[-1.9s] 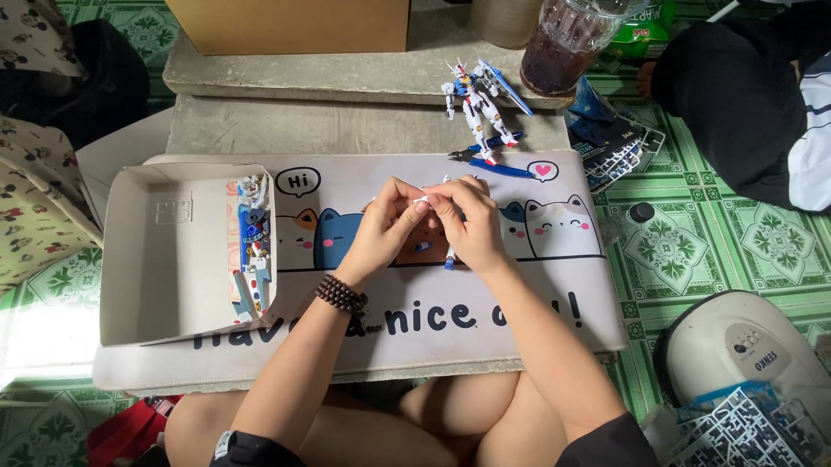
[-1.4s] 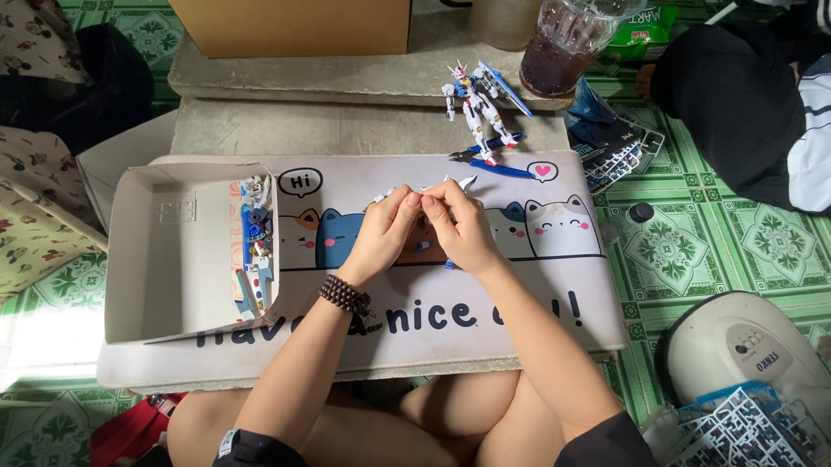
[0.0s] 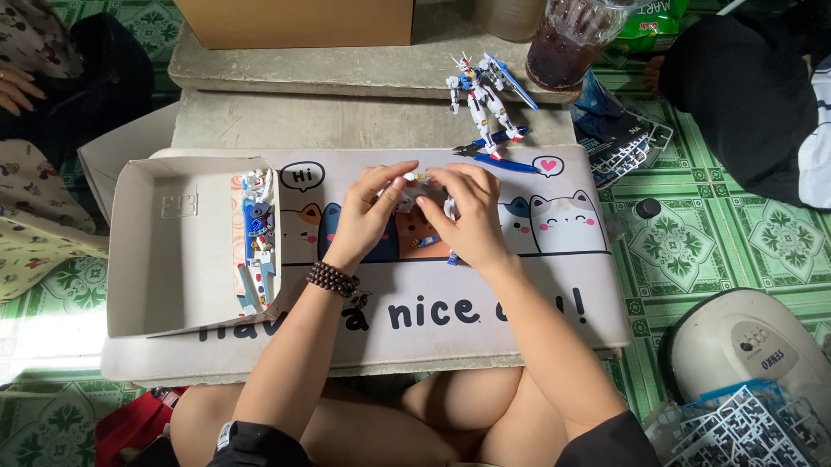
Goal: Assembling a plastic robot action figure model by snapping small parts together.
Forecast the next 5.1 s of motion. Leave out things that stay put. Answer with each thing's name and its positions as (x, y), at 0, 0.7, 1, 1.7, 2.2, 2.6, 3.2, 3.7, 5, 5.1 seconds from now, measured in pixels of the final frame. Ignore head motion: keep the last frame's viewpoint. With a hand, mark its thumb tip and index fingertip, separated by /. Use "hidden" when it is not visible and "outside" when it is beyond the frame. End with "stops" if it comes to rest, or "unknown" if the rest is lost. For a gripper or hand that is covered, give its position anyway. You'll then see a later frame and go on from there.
partly assembled white and blue robot body: (451, 227) (451, 227) (451, 227) (444, 222) (428, 226) (404, 227) (414, 224) stops
left hand: (405, 181)/(416, 164) (413, 186)/(416, 195) (395, 172)/(403, 180) (392, 183)/(399, 180) (410, 186)/(420, 182) (420, 194)/(424, 189) (411, 172)/(418, 194) (406, 169)/(415, 192) (420, 179)/(427, 186) (422, 181)/(427, 188)
right hand: (418, 198)/(425, 175) (411, 198)/(427, 204) (423, 191)/(433, 177) (448, 190)/(454, 163) (445, 221)/(449, 193) (416, 229)/(425, 187) (418, 201)/(425, 196) (418, 199)/(427, 197) (416, 209)/(427, 197) (416, 214)/(429, 201)

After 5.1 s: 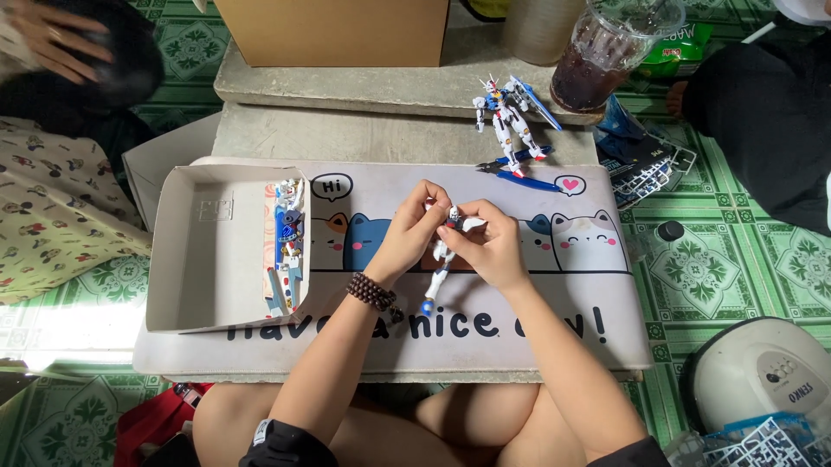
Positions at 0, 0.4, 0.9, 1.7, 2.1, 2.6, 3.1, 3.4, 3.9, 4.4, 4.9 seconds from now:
partly assembled white and blue robot body: (447, 246) (444, 243) (537, 229) (442, 242) (463, 262) stops
small white armor piece: (430, 202) (428, 201) (423, 196) (416, 188) (389, 185) (442, 202) (450, 200) (449, 201) (446, 204) (452, 199) (452, 198)
left hand: (446, 200)/(451, 207) (438, 199)/(434, 171) (373, 175)/(360, 142) (405, 177)/(416, 185) (404, 178)/(407, 187) (418, 188)/(440, 200) (434, 196)/(448, 196) (446, 210)/(449, 204) (444, 211)/(447, 221) (439, 212)/(442, 210) (426, 196)/(433, 208)
right hand: (440, 231)/(452, 219) (437, 234)/(455, 218) (514, 194)/(517, 209) (442, 212)/(443, 188) (476, 195)/(473, 187) (448, 209)/(447, 199) (454, 208)/(448, 189) (448, 211)/(439, 198) (452, 208)/(447, 195) (448, 214)/(441, 206) (449, 210)/(444, 206)

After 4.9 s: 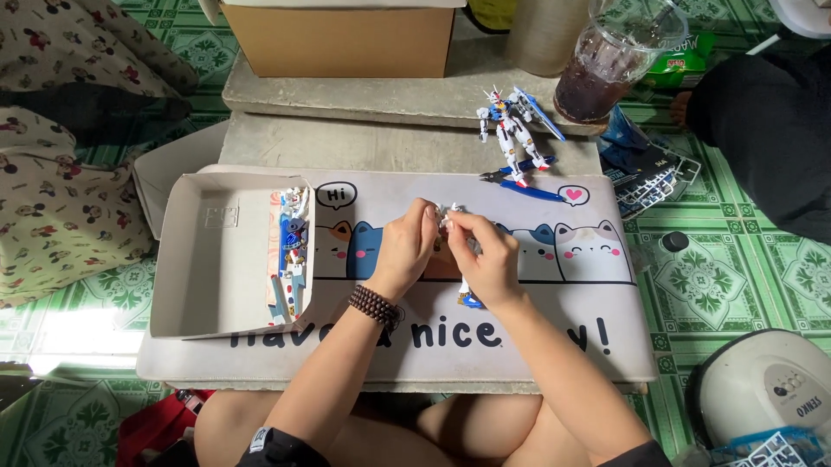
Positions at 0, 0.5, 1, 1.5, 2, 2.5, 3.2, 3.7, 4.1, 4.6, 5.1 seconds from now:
partly assembled white and blue robot body: (467, 285) (467, 285) (467, 285) (467, 285) (467, 285) (469, 259) (481, 263) (467, 249) (454, 239) (459, 229) (454, 231)
small white and gray joint part: (439, 211) (435, 212) (398, 203) stops
left hand: (429, 208)/(436, 220) (419, 202)/(432, 227) (395, 195)/(393, 209) (396, 197)/(396, 203) (441, 217)/(439, 215) (401, 201)/(398, 201) (393, 212)/(384, 213) (468, 238)/(455, 197) (456, 227)/(450, 196) (454, 222)/(457, 199) (447, 218)/(456, 201)
right hand: (452, 222)/(447, 218) (463, 216)/(458, 207) (454, 219)/(460, 195) (455, 218)/(458, 198) (451, 217)/(455, 204) (457, 237)/(475, 216) (468, 224)/(467, 216) (483, 217)/(460, 198) (470, 221)/(458, 201) (462, 222)/(454, 209) (459, 220)/(455, 210)

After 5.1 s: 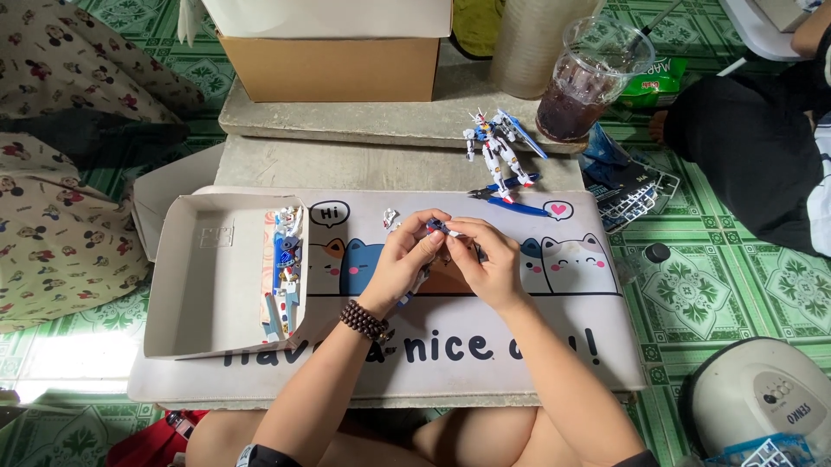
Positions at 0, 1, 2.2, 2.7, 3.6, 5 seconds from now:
partly assembled white and blue robot body: (432, 239) (427, 230) (429, 236) (430, 232) (393, 229) hidden
small white robot arm piece: hidden (448, 226) hidden hidden (463, 221) (455, 230)
left hand: (438, 233)/(448, 217) (440, 231)/(442, 212) (451, 237)/(442, 230) (453, 237)/(440, 222) (376, 199)/(400, 190) (462, 248)/(451, 236)
right hand: (449, 234)/(445, 225) (455, 231)/(448, 230) (458, 239)/(445, 233) (459, 237)/(444, 230) (470, 220)/(450, 214) (469, 222)/(465, 219)

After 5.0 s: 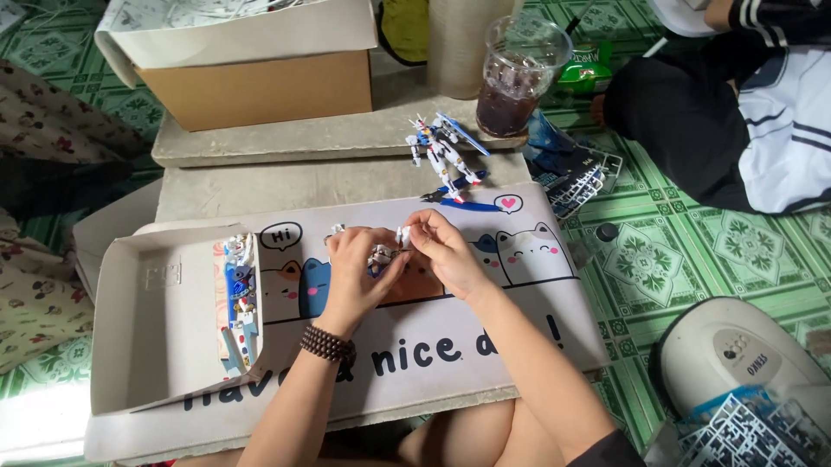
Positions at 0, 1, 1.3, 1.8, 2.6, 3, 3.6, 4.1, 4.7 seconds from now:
white and gold robot leg assembly: (380, 256) (373, 258) (376, 255) (377, 253) hidden hidden (375, 254) (373, 252) (363, 258)
left hand: (409, 253)/(397, 244) (397, 247)/(395, 239) (395, 246)/(392, 242) (396, 248)/(391, 243) (395, 249)/(387, 245) (395, 248)/(388, 245) (376, 238)/(372, 237) (372, 241)/(372, 240) (389, 242)/(394, 229)
right hand: (416, 227)/(412, 224) (408, 235)/(408, 229) (405, 241)/(400, 233) (403, 244)/(396, 238) (402, 241)/(392, 234) (399, 241)/(391, 232) (411, 234)/(408, 226) (412, 234)/(405, 224) (398, 240)/(405, 234)

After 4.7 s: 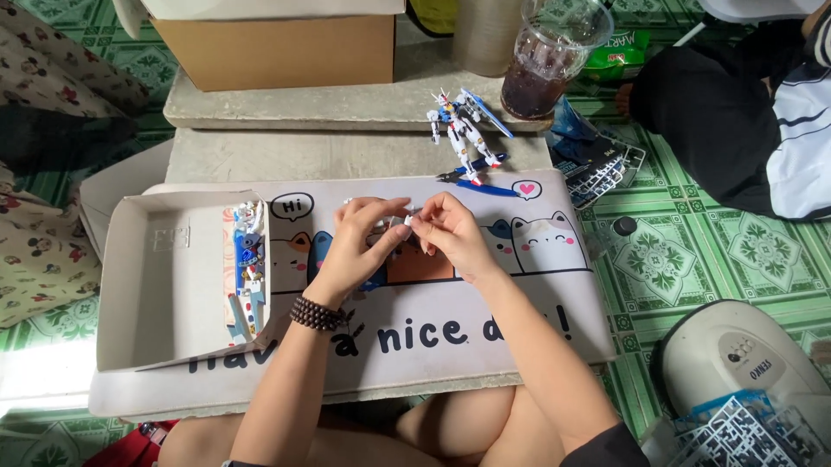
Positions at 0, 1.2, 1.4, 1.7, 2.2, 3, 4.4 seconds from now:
left hand: (405, 222)/(410, 209) (417, 236)/(413, 221) (415, 235)/(411, 222) (418, 239)/(414, 224) (422, 245)/(419, 230) (396, 213)/(398, 196) (381, 217)/(386, 210)

